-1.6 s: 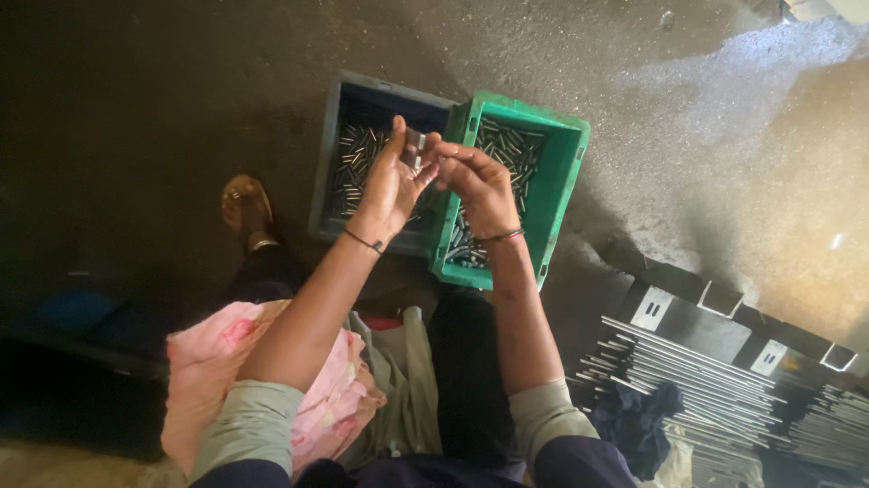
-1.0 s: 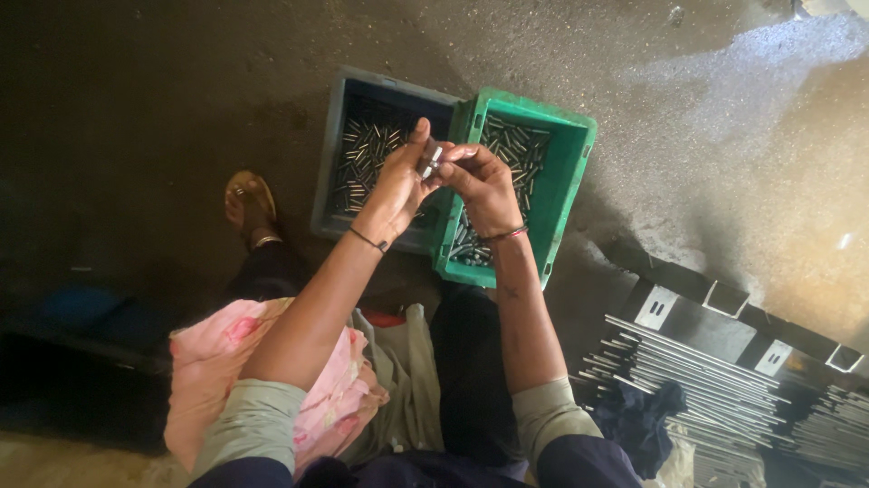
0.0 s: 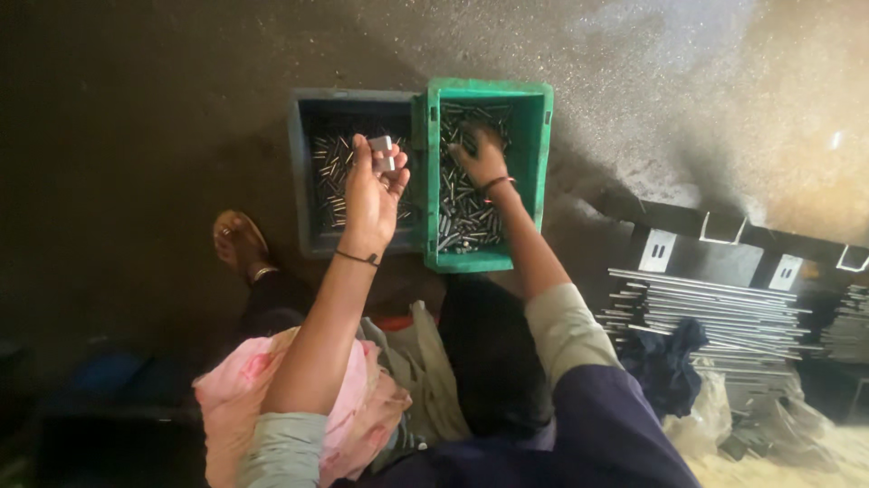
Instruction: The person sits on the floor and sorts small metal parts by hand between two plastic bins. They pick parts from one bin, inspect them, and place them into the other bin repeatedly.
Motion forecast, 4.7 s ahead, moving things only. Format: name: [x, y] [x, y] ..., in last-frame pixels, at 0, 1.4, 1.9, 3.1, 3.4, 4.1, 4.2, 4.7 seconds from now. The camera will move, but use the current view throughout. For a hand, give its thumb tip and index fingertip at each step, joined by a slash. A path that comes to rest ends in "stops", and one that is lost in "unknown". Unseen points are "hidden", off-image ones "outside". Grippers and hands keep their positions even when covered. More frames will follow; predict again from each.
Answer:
small slotted metal gauge block: [383, 153] [387, 154] [397, 142] [407, 150] [399, 151] [408, 156] [406, 154] [387, 146]
handful of small metal pins: [474, 138] [476, 180] [481, 162] [415, 195] [404, 194] [407, 199] [404, 199] [393, 190]
left hand: [355, 140]/[385, 147] [361, 143]/[386, 155] [372, 150]/[397, 151] [388, 151]/[412, 159] [379, 142]/[406, 159] [382, 146]/[414, 157] [382, 145]/[414, 157] [359, 144]/[388, 154]
right hand: [449, 146]/[462, 121] [469, 175]/[473, 167] [502, 130]/[493, 136] [441, 126]/[454, 107] [441, 141]/[427, 135] [424, 157]/[421, 152] [420, 153]/[415, 148] [393, 199]/[400, 179]

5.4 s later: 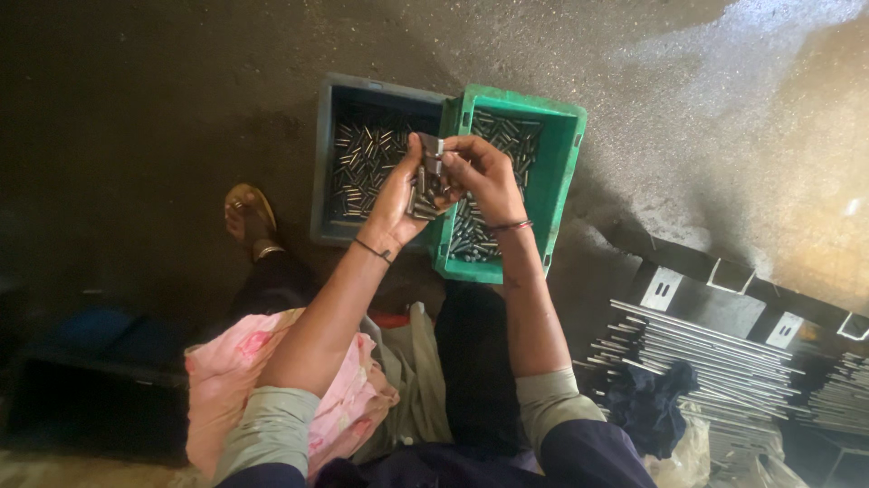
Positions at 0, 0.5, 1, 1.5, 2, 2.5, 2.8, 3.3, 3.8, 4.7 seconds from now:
small slotted metal gauge block: [432, 153] [423, 145] [421, 148] [432, 154] [426, 149] [427, 154] [418, 146] [429, 153] [401, 139] [400, 138]
handful of small metal pins: [426, 195] [420, 195] [420, 193] [424, 197] [420, 194] [418, 198] [412, 193] [419, 196] [407, 187] [407, 178]
left hand: [406, 136]/[445, 157] [396, 139]/[426, 156] [400, 133]/[431, 154] [406, 136]/[446, 149] [401, 133]/[442, 146] [406, 133]/[457, 144] [394, 133]/[421, 147] [404, 134]/[439, 156] [377, 128]/[409, 148] [374, 124]/[411, 147]
right hand: [448, 158]/[443, 149] [415, 183]/[434, 172] [445, 161]/[440, 157] [449, 160]/[444, 152] [444, 160]/[444, 164] [446, 164]/[445, 166] [443, 173]/[445, 166] [451, 159]/[448, 148] [450, 158]/[451, 154] [441, 161]/[426, 152]

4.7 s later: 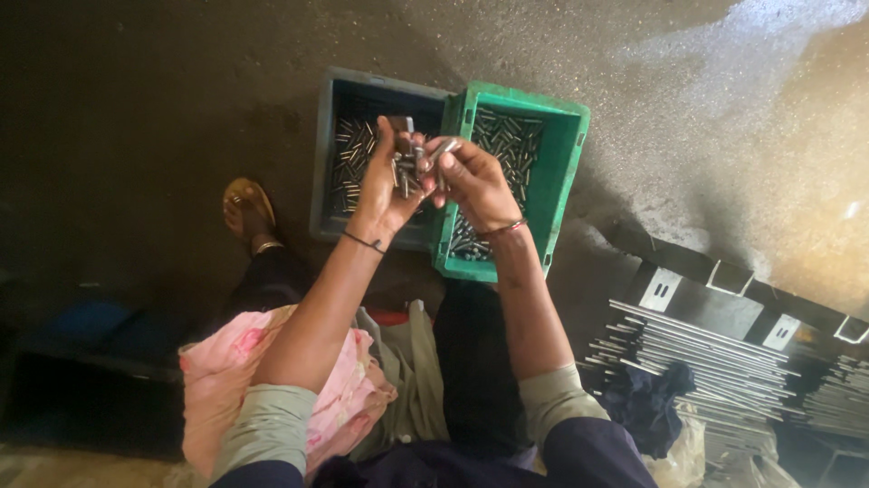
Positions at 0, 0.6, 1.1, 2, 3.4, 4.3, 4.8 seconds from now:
small slotted metal gauge block: [403, 133] [426, 152] [404, 132] [417, 149] [390, 151] [398, 148] [383, 144]
left hand: [377, 119]/[414, 142] [403, 127]/[433, 155] [377, 118]/[412, 141] [396, 127]/[419, 153] [363, 126]/[390, 141] [372, 124]/[403, 146] [356, 129]/[397, 148]
right hand: [445, 158]/[429, 148] [443, 159]/[442, 154] [428, 162]/[430, 158] [436, 163]/[434, 156] [434, 179]/[429, 172] [474, 163]/[446, 170] [408, 201]/[413, 190]

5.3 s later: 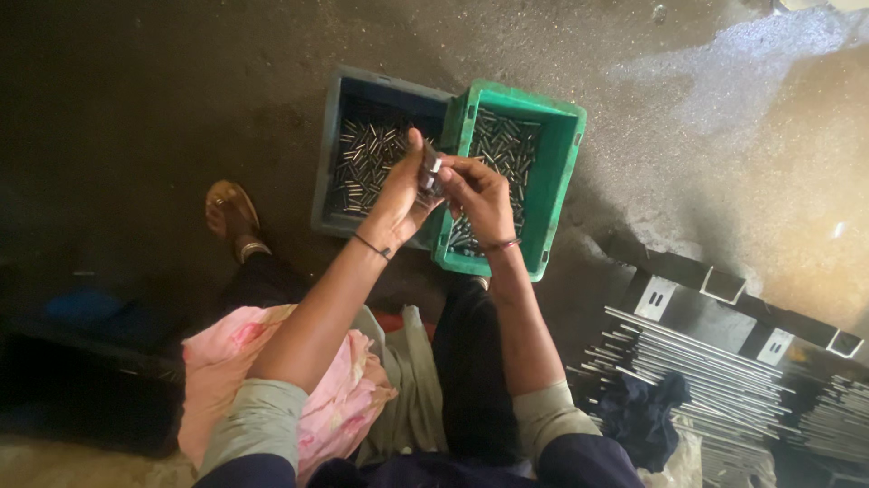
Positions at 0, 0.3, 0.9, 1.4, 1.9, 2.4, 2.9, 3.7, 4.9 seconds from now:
small slotted metal gauge block: [430, 169] [416, 152] [414, 152] [431, 170] [414, 156] [409, 156] [421, 168] [397, 147] [414, 162]
handful of small metal pins: [428, 192] [419, 180] [416, 180] [425, 196] [415, 181] [412, 180] [421, 191] [405, 171] [417, 182]
left hand: [407, 140]/[442, 165] [392, 129]/[426, 149] [390, 135]/[424, 157] [413, 141]/[434, 166] [390, 138]/[425, 157] [387, 138]/[424, 160] [401, 143]/[429, 166] [371, 133]/[408, 145] [386, 137]/[431, 152]
right hand: [445, 171]/[440, 161] [456, 173]/[448, 174] [440, 186]/[431, 180] [442, 178]/[440, 164] [419, 197]/[429, 180] [447, 181]/[434, 168] [438, 184]/[434, 169] [424, 177]/[434, 160] [461, 169]/[445, 172]

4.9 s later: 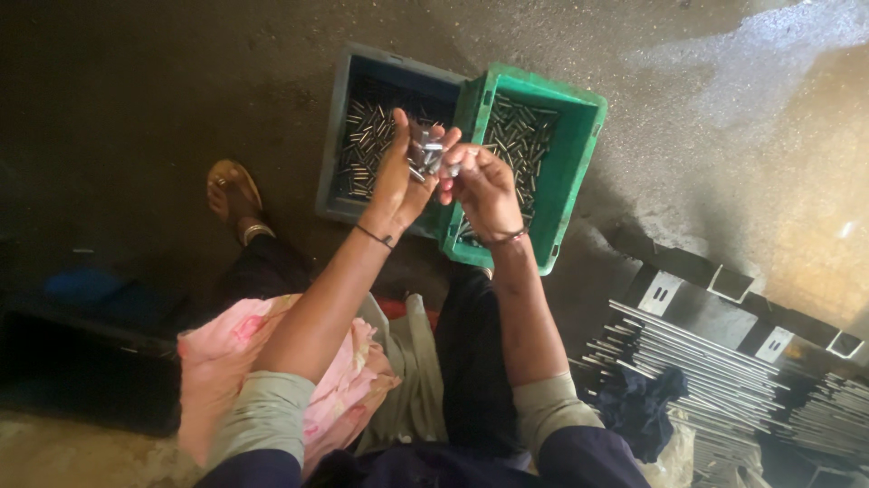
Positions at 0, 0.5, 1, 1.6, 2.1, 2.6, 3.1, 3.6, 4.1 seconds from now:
small slotted metal gauge block: [421, 144] [410, 141] [427, 149] [426, 149] [425, 147] [422, 144] [426, 146] [430, 151] [434, 156]
left hand: [393, 116]/[439, 134] [386, 113]/[427, 133] [400, 119]/[437, 134] [402, 119]/[455, 126] [403, 115]/[458, 125] [403, 116]/[454, 122] [405, 117]/[454, 129] [408, 120]/[456, 135] [418, 124]/[462, 140]
right hand: [472, 153]/[454, 156] [447, 167]/[455, 145] [451, 162]/[457, 152] [452, 156]/[455, 143] [454, 164]/[456, 152] [471, 149]/[460, 153] [459, 156]/[456, 145] [449, 165]/[452, 155] [447, 165]/[446, 156]

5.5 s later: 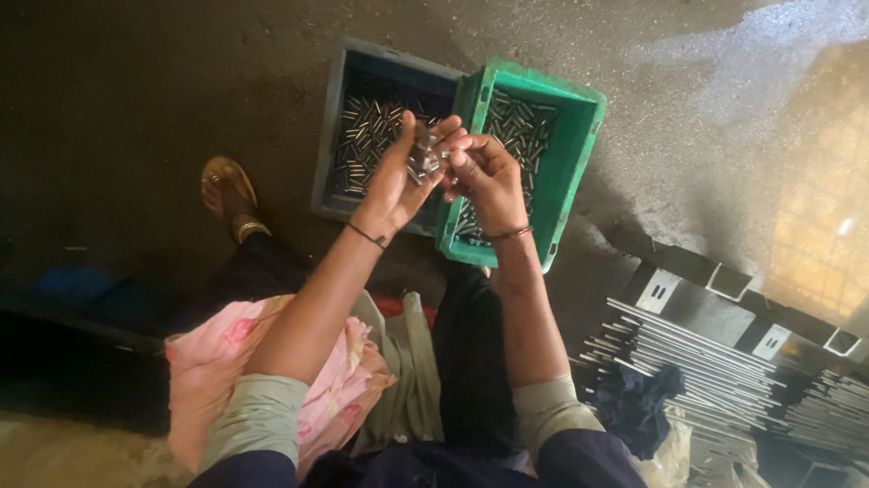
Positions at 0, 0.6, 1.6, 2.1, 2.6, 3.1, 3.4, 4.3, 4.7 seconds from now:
small slotted metal gauge block: [425, 145] [421, 142] [435, 153] [401, 132] [427, 147] [423, 135] [438, 141] [434, 143] [438, 148]
handful of small metal pins: [424, 168] [420, 164] [425, 176] [407, 156] [422, 172] [417, 165] [426, 165] hidden hidden
left hand: [403, 114]/[453, 123] [400, 114]/[446, 119] [419, 119]/[463, 137] [373, 104]/[425, 110] [405, 115]/[454, 129] [399, 113]/[447, 122] [417, 122]/[454, 132] [411, 118]/[455, 131] [416, 119]/[458, 125]
right hand: [457, 155]/[456, 149] [461, 148]/[454, 156] [444, 163]/[446, 154] [441, 151]/[437, 158] [449, 156]/[444, 146] [473, 148]/[448, 155] [420, 174]/[430, 151] [485, 141]/[470, 152] [442, 163]/[446, 150]

